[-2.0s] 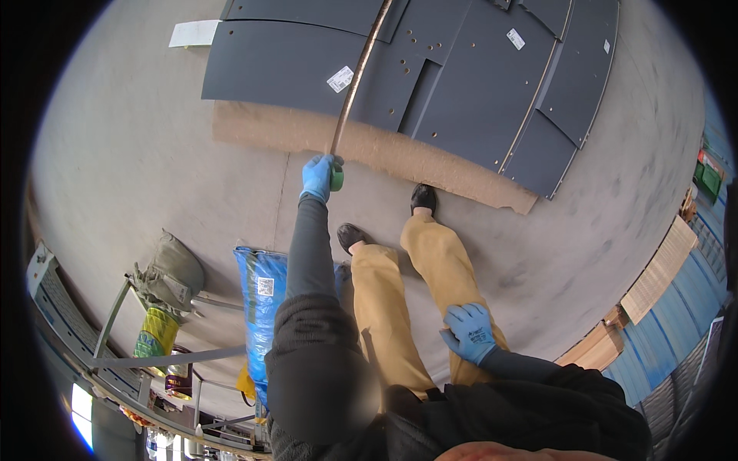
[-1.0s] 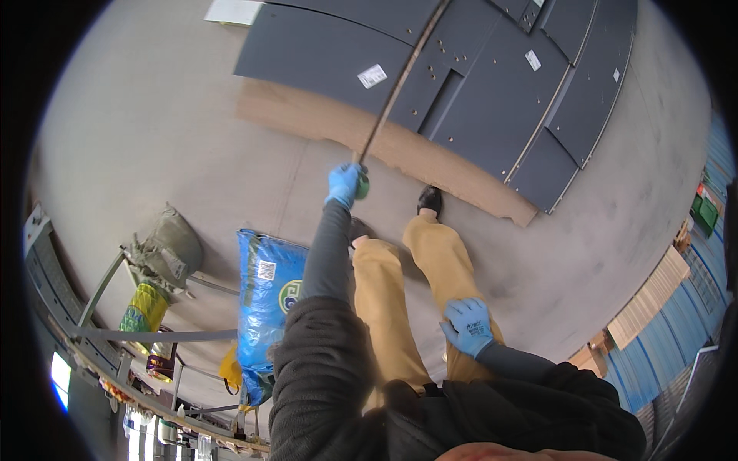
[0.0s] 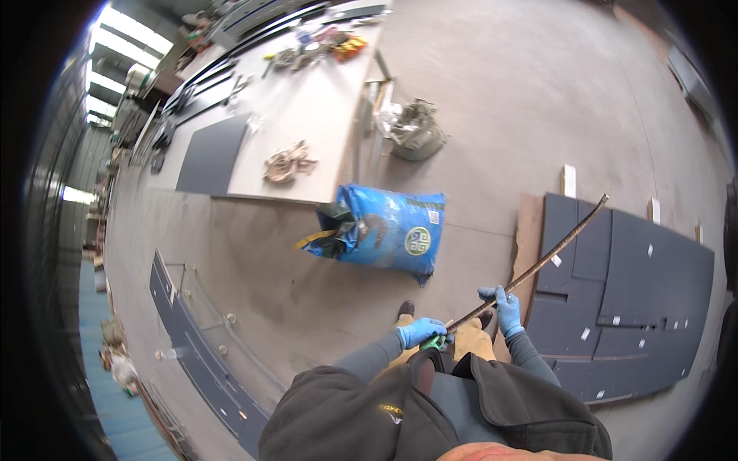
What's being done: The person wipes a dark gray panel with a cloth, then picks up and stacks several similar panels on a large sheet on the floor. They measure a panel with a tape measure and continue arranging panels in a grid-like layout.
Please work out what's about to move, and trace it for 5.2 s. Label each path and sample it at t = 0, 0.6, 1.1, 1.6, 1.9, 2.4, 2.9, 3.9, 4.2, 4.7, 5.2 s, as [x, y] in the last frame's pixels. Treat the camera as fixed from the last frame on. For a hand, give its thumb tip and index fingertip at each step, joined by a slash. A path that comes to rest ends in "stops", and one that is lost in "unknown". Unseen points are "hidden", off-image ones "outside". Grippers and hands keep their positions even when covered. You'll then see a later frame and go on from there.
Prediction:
green tape measure: [434, 341] [300, 301] [268, 231] [304, 160] [246, 194] [203, 197] [188, 228] [171, 324] [175, 330] [179, 341] [195, 337]
left hand: [444, 330]/[448, 334] [290, 284]/[299, 284] [248, 227]/[258, 223] [232, 242]/[237, 243] [215, 228]/[222, 229] [187, 194]/[197, 192] [171, 223]/[175, 219] [158, 329]/[166, 332] [166, 336]/[173, 336] [168, 350]/[174, 345] [193, 343]/[195, 341]
right hand: [498, 288]/[484, 291] [300, 269]/[298, 276] [275, 203]/[267, 214] [307, 139]/[297, 148] [245, 167]/[241, 179] [199, 188]/[205, 201] [186, 225]/[189, 228] [172, 330]/[177, 330] [176, 339]/[180, 337] [180, 351]/[183, 350] [188, 372]/[192, 369]

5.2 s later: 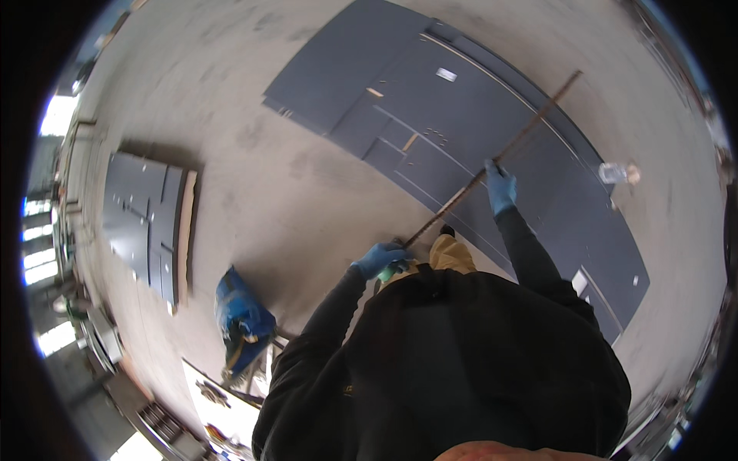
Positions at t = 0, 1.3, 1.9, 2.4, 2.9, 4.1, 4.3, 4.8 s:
green tape measure: [390, 270] [409, 266] [408, 263] [405, 262] [375, 216] [384, 85] [386, 87] [385, 92]
left hand: [405, 253]/[409, 256] [419, 248]/[421, 252] [418, 245]/[419, 249] [415, 246]/[416, 251] [396, 207]/[393, 212] [398, 84]/[396, 86] [401, 87]/[398, 89] [400, 92]/[397, 96]
right hand: [486, 163]/[486, 168] [467, 271]/[470, 280] [467, 272]/[468, 279] [465, 270]/[467, 276] [473, 249]/[473, 257] [416, 200]/[412, 211] [415, 198]/[412, 208] [469, 155]/[480, 151]

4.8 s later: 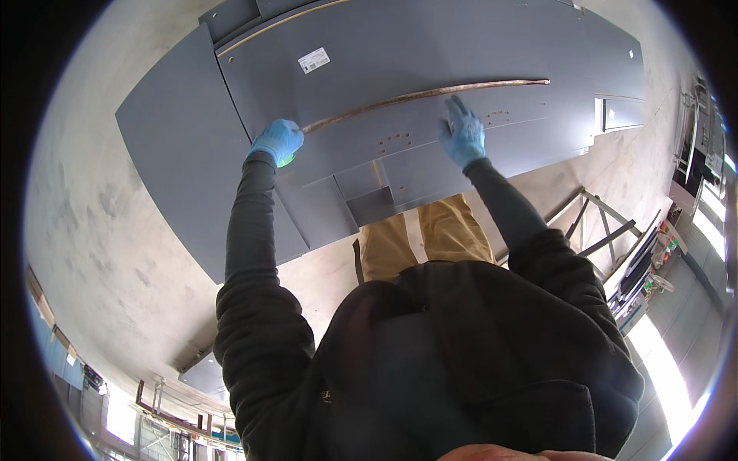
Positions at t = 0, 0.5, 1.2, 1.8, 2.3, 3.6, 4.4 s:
green tape measure: [285, 156] [267, 170] [233, 183] [234, 186] [235, 186] [285, 250] [358, 332]
left hand: [296, 137]/[297, 139] [283, 150]/[282, 155] [249, 164]/[243, 174] [248, 166]/[243, 175] [248, 166]/[244, 174] [279, 238]/[281, 241] [353, 356]/[360, 352]
right hand: [443, 122]/[447, 102] [424, 109]/[444, 81] [427, 110]/[448, 81] [427, 110]/[448, 80] [429, 109]/[448, 80] [435, 95]/[440, 72] [408, 150]/[405, 137]

